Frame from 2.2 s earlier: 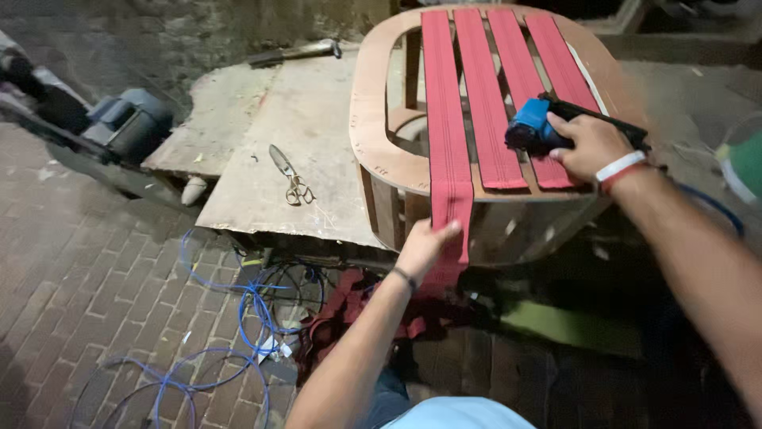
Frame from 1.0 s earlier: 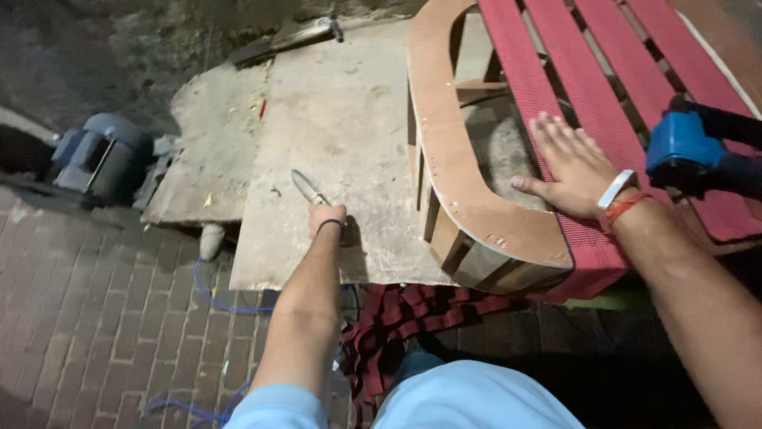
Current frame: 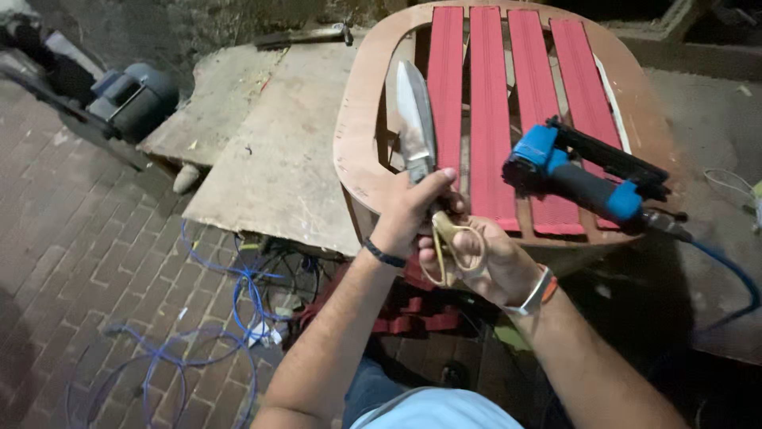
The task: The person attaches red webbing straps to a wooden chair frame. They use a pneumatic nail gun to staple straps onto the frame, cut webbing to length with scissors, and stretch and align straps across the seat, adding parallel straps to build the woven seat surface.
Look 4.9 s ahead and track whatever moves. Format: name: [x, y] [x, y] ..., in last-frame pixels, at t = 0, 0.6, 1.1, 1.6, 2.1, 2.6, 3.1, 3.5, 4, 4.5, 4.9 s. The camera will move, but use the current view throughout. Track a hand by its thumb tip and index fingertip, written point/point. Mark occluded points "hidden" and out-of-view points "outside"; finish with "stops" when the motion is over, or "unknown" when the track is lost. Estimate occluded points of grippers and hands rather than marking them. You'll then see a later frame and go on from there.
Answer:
brass-handled scissors: [426, 185] [476, 202] [469, 196] [477, 199] [543, 227] [568, 254] [521, 242] [505, 242] [486, 238] [436, 245] [310, 218]
long red webbing strap: [419, 272] [419, 272] [419, 272] [419, 272] [429, 263] [430, 272] [436, 266] [436, 277] [436, 276] [391, 252] [288, 216]
left hand: [448, 174]/[450, 189] [450, 211]/[458, 203] [460, 213]/[457, 199] [493, 215]/[491, 204] [415, 239]/[398, 237] [433, 234]/[445, 230] [433, 238]/[446, 234] [437, 248]/[448, 245] [436, 251]/[447, 250] [383, 241]/[395, 234] [273, 206]/[289, 202]
right hand: [464, 239]/[433, 239] [465, 246]/[474, 241] [468, 245]/[498, 242] [482, 245]/[521, 239] [544, 272]/[580, 261] [592, 298]/[622, 277] [545, 289]/[573, 259] [521, 290]/[555, 257] [511, 280]/[543, 254] [451, 285]/[469, 281] [320, 247]/[319, 250]

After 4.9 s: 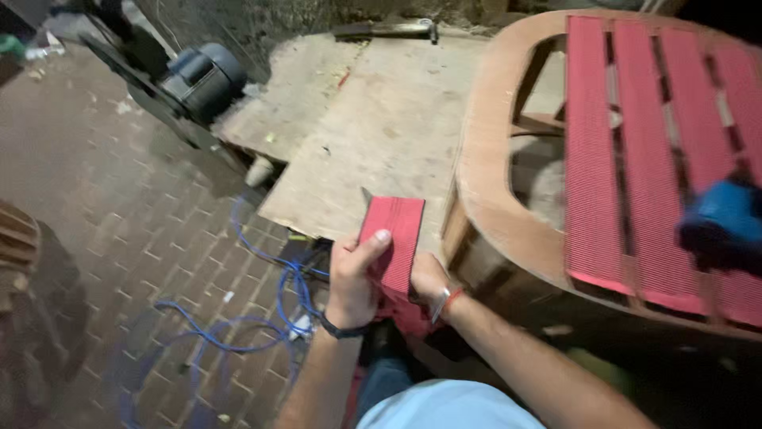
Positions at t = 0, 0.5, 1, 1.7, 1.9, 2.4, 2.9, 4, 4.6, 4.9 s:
blue pneumatic nail gun: [741, 226] [741, 226] [741, 226] [741, 226] [741, 226] [741, 226] [741, 226] outside outside [613, 6]
brass-handled scissors: [393, 236] [367, 186] [382, 157] stops
long red webbing strap: [392, 244] [344, 215] [491, 228] [556, 174] [539, 193] [527, 181] [519, 184] [502, 183] [511, 178] [514, 176]
left hand: [381, 235]/[396, 230] [338, 203]/[355, 204] [485, 156]/[493, 144] outside [545, 48]/[525, 33] [542, 49]/[539, 29] [540, 54]/[540, 46] [545, 43]/[537, 42] [545, 41]/[538, 43] [546, 42]/[534, 49]
right hand: [393, 264]/[391, 266] [373, 204]/[369, 206] [497, 314]/[516, 270] [604, 106]/[605, 98] [571, 79]/[584, 72] [556, 57]/[564, 32] [554, 58]/[558, 48] [743, 364]/outside [619, 24]/[628, 33] [586, 35]/[592, 42]

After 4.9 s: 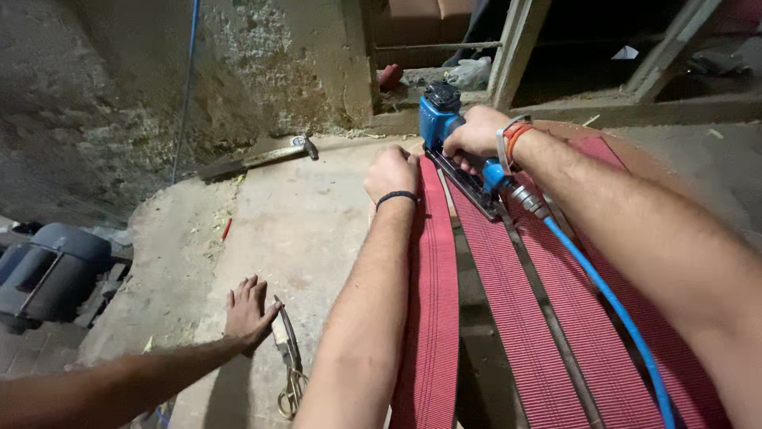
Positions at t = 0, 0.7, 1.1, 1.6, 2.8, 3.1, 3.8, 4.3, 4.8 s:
blue pneumatic nail gun: [462, 148] [446, 146] [431, 150] [429, 149] [559, 217] stops
long red webbing strap: [435, 296] [430, 294] [431, 297] [434, 296] [410, 296] [402, 297] [394, 285] [413, 289] [437, 302]
left hand: [415, 157]/[406, 161] [421, 181]/[368, 154] [425, 180]/[367, 156] [425, 179]/[368, 156] [407, 167]/[374, 152] [408, 190]/[387, 170] [423, 248]/[385, 213] [432, 248]/[449, 255] [451, 265]/[469, 274]
right hand: [447, 153]/[455, 158] [432, 154]/[439, 158] [423, 156]/[429, 160] [419, 156]/[426, 160] outside/[674, 406] unknown

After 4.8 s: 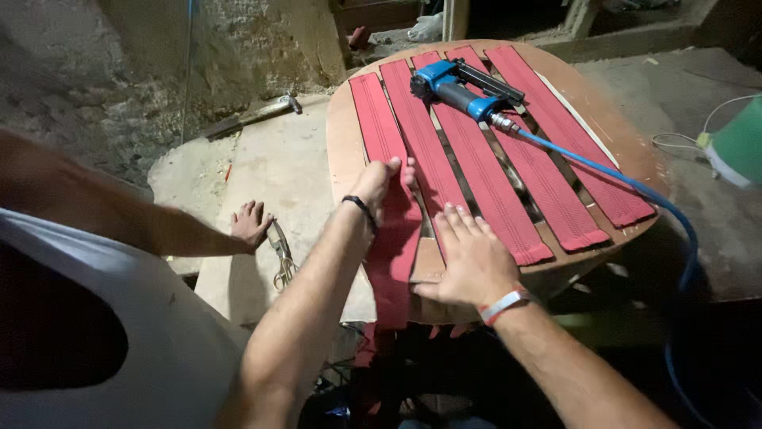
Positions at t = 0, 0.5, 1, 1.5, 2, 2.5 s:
long red webbing strap: [391, 191] [386, 179] [387, 187] [383, 182] [378, 190] [369, 184]
left hand: [399, 160]/[413, 164] [406, 220]/[416, 228] [407, 247]/[423, 258] [403, 256]/[416, 273] [404, 263]/[419, 276] [398, 256]/[410, 270]
right hand: [419, 290]/[442, 210] [431, 246]/[432, 199] [424, 247]/[427, 195] [417, 253]/[426, 197] [415, 237]/[422, 198] [422, 270]/[406, 201]

